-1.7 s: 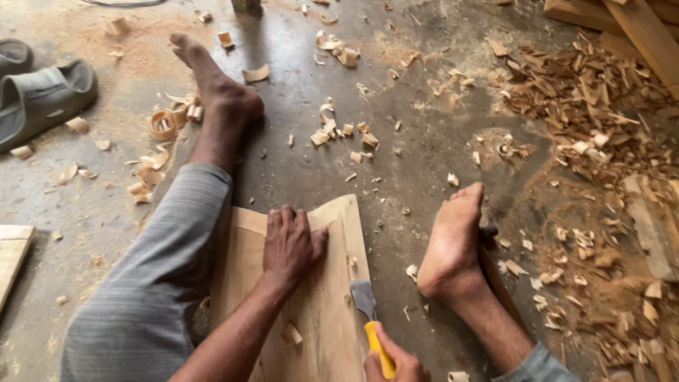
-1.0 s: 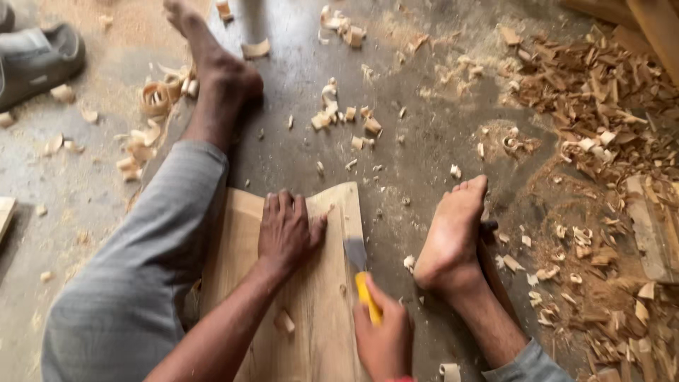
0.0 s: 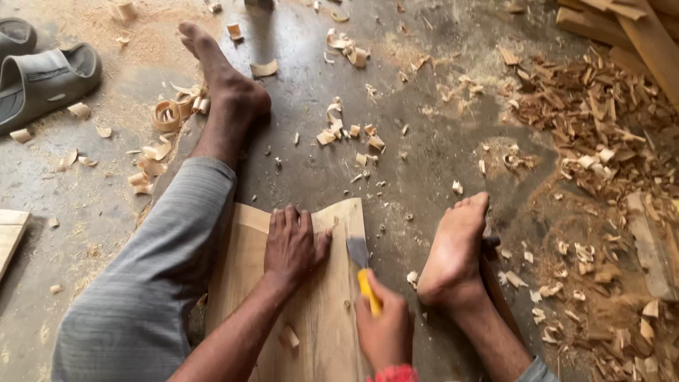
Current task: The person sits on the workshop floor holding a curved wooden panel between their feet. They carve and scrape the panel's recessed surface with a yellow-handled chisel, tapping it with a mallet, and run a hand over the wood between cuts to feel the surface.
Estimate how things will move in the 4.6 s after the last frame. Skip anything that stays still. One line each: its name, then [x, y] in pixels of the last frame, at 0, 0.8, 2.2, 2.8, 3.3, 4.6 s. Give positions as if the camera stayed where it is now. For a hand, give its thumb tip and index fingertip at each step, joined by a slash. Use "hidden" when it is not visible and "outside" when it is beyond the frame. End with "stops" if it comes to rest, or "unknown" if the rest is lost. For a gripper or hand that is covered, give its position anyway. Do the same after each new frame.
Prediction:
yellow-handled chisel: [364, 272] [360, 258] [369, 276] [359, 222] [386, 315] [418, 334]
wooden panel with curved end: [291, 308] [291, 299] [291, 290] [291, 282] [299, 262] [315, 253]
left hand: [328, 232]/[302, 219] [328, 232]/[299, 214] [329, 229]/[301, 214] [330, 229]/[302, 212] [328, 203]/[302, 186] [415, 253]/[398, 208]
right hand: [366, 310]/[374, 289] [361, 285]/[370, 265] [365, 288]/[374, 266] [362, 247]/[370, 231] [473, 210]/[460, 219] [506, 218]/[479, 208]

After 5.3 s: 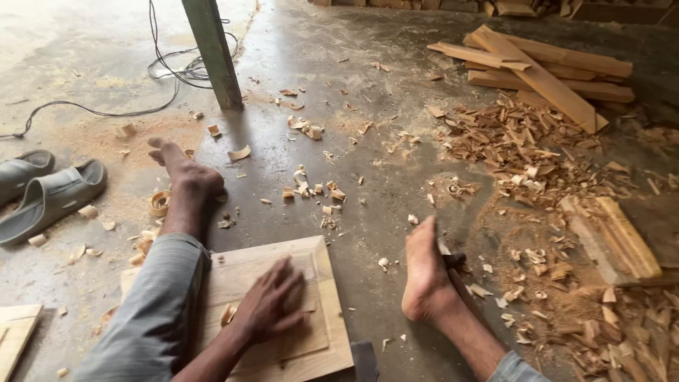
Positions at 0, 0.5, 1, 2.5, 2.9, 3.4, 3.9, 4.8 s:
yellow-handled chisel: [365, 363] [348, 370] [348, 368] [338, 326] [341, 330] [343, 335] [358, 351] [352, 335]
left hand: [301, 314]/[296, 268] [299, 261]/[273, 236] [298, 259]/[271, 235] [298, 259]/[271, 237] stops
right hand: [431, 235]/[414, 221] [426, 220]/[415, 222] [423, 225]/[413, 232] [345, 324]/[350, 306] [341, 326]/[346, 304] [382, 244]/[386, 226] [363, 368]/[363, 344] [354, 354]/[355, 331]

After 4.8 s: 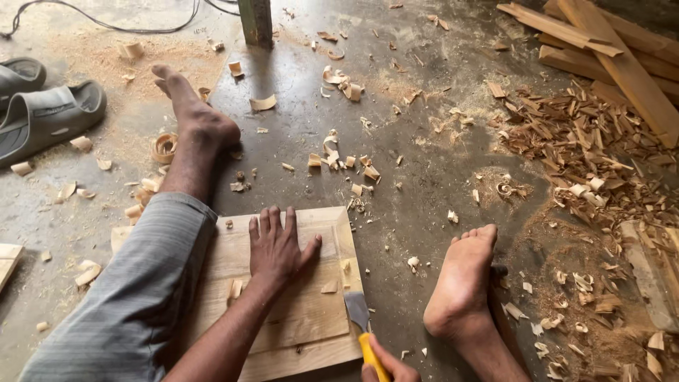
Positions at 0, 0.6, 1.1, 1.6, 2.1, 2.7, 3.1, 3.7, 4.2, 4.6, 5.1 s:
yellow-handled chisel: [365, 334] [357, 286] [363, 317] [363, 312] [359, 295] [356, 277] [361, 303] [359, 290] [363, 299] [361, 291] [358, 272]
right hand: [366, 356]/[369, 330] [364, 320]/[371, 300] [369, 345]/[371, 321] [364, 331]/[366, 309] [361, 318]/[363, 295] [360, 305]/[366, 285] [367, 328]/[371, 306] [370, 321]/[373, 302] [363, 315]/[363, 293] [356, 300]/[357, 278] [362, 293]/[365, 274]

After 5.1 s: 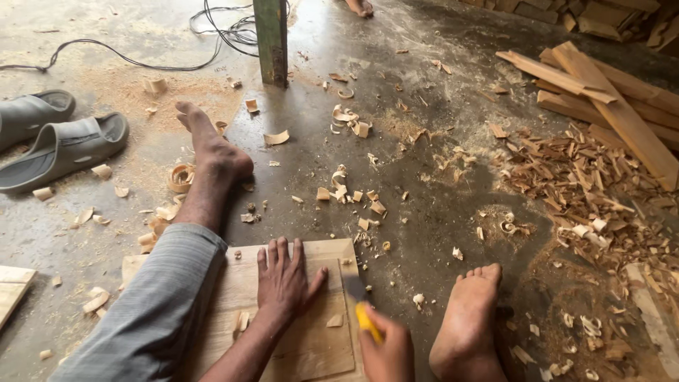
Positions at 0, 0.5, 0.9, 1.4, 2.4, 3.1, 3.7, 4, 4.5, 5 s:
yellow-handled chisel: [362, 306] [359, 286] [357, 285] [371, 380] outside outside outside outside outside outside
wooden panel with curved end: [246, 324] [247, 321] [247, 322] [251, 322] [259, 337] [283, 326] [324, 321] [328, 322] [310, 314] [298, 305]
left hand: [325, 266]/[294, 231] [324, 268]/[294, 236] [323, 268]/[293, 238] [330, 272]/[306, 237] [224, 138]/[176, 124] [298, 301]/[258, 253] [305, 340]/[249, 325] [291, 317]/[242, 291] [273, 290]/[231, 267] [265, 274]/[226, 253]
right hand: [365, 328]/[368, 308] [365, 313]/[369, 296] [359, 299]/[363, 279] [455, 289]/[451, 269] [486, 294]/[468, 272] [498, 291]/[475, 270] [507, 283]/[478, 264] [519, 286]/[485, 267] [514, 284]/[481, 279] [521, 287]/[490, 269]

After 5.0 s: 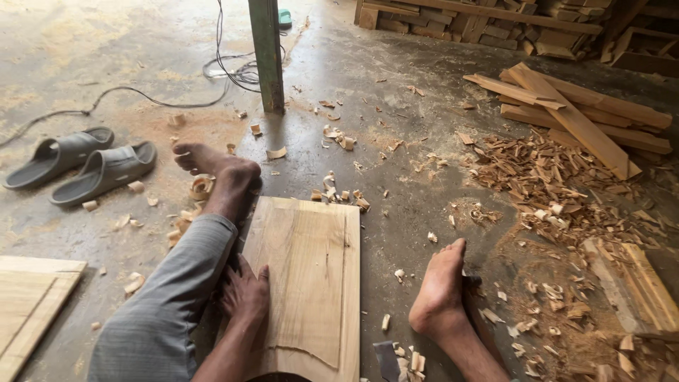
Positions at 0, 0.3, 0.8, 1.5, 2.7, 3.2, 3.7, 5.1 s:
yellow-handled chisel: [388, 363] [386, 363] [365, 379] outside outside outside outside outside
left hand: [269, 263]/[236, 249] [266, 270]/[235, 258] [325, 285]/[305, 258] [330, 287]/[308, 255] [330, 297]/[308, 264] stops

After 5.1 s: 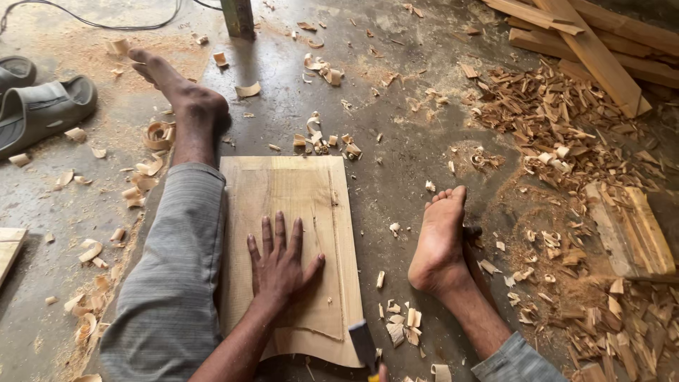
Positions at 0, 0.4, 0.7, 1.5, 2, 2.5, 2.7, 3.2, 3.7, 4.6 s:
yellow-handled chisel: [369, 361] [370, 361] [372, 356] [366, 306] [365, 290] [368, 301] [367, 296] [363, 296] [366, 286] [363, 300]
left hand: [321, 256]/[296, 218] [322, 256]/[296, 217] [322, 257]/[296, 218] [323, 256]/[297, 215] [322, 258]/[295, 219] [322, 259]/[296, 217] [323, 257]/[296, 217] [323, 262]/[295, 219] [323, 263]/[295, 217] [323, 277]/[298, 225]
right hand: [456, 197]/[443, 200] [448, 200]/[440, 193] [441, 203]/[440, 188] [369, 334]/[374, 299] [367, 315]/[371, 281] [372, 321]/[375, 289] [370, 319]/[375, 288] [368, 318]/[372, 288] [422, 226]/[425, 210] [465, 184]/[448, 191]

